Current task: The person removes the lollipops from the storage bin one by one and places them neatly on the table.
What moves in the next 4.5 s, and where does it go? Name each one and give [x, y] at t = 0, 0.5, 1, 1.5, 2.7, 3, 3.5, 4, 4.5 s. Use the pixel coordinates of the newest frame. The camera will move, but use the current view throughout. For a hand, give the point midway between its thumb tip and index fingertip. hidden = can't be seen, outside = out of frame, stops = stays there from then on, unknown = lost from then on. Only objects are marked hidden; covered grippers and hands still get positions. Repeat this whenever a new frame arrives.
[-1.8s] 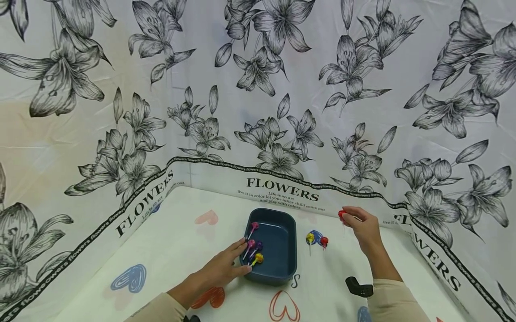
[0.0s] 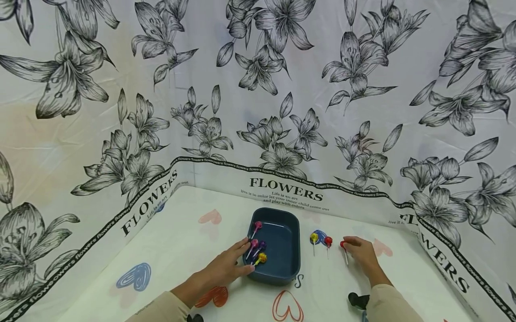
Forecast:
right hand: [340, 242] [339, 243] [339, 243] [351, 226] [316, 185] [300, 186] [283, 189] [274, 196] [266, 203]

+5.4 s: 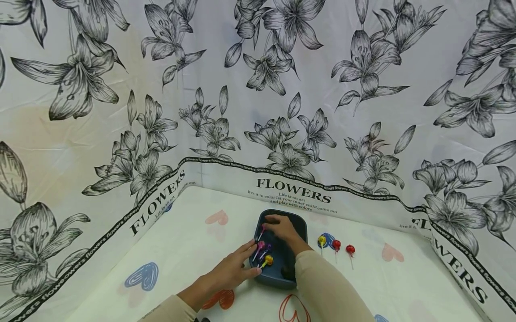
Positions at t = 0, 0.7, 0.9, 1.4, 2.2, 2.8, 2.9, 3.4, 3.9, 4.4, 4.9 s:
pink lollipop: [264, 227] [265, 231] [266, 229] [269, 227] [294, 207] [320, 205] [326, 204] [351, 209] [368, 222] [368, 238] [366, 248]
right hand: [258, 222] [257, 230] [258, 229] [261, 224] [287, 205] [315, 202] [321, 202] [347, 207] [364, 220] [362, 236] [361, 246]

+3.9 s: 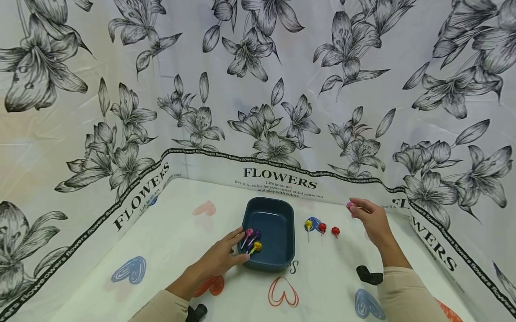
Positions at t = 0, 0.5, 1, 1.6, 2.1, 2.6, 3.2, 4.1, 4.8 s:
pink lollipop: [350, 206] [351, 221] [349, 231] stops
right hand: [347, 205] [346, 220] [345, 229] [346, 231] [347, 229] [351, 207] [330, 193] [265, 209] [249, 225]

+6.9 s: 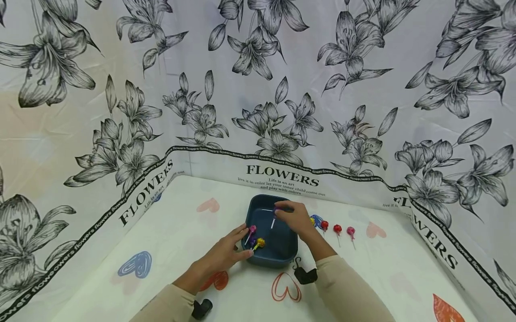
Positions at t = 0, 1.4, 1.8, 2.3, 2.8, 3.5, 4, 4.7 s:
purple lollipop: [277, 212] [326, 215] [325, 228] [320, 241] [317, 247] [314, 252] stops
right hand: [270, 209] [322, 216] [321, 229] [315, 241] [312, 246] [309, 251] [313, 244] [316, 215]

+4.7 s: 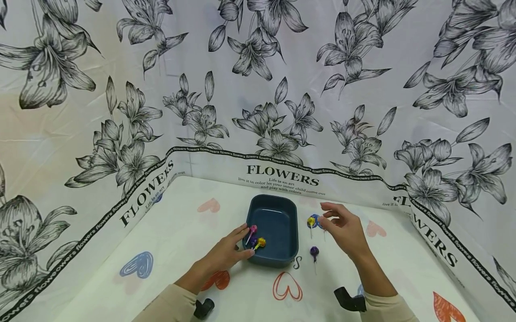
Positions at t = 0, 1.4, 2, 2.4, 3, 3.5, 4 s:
pink lollipop: [253, 229] [253, 229] [252, 229] [252, 228] [253, 231] [260, 223] [286, 206]
right hand: [316, 214] [258, 209] [246, 222] [244, 226] [245, 230] [253, 221] [281, 205]

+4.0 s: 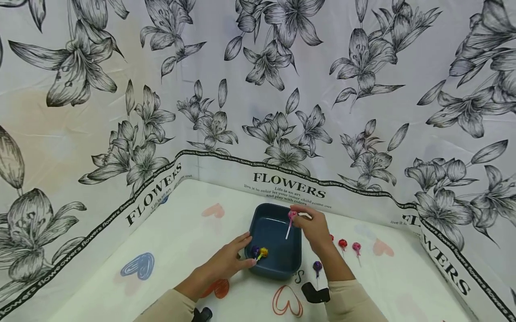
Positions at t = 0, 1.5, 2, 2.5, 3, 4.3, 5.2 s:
pink lollipop: [292, 216] [346, 229] [345, 241] [337, 258] [335, 268] stops
right hand: [287, 214] [343, 227] [341, 239] [332, 257] [329, 267] [334, 255] [325, 220]

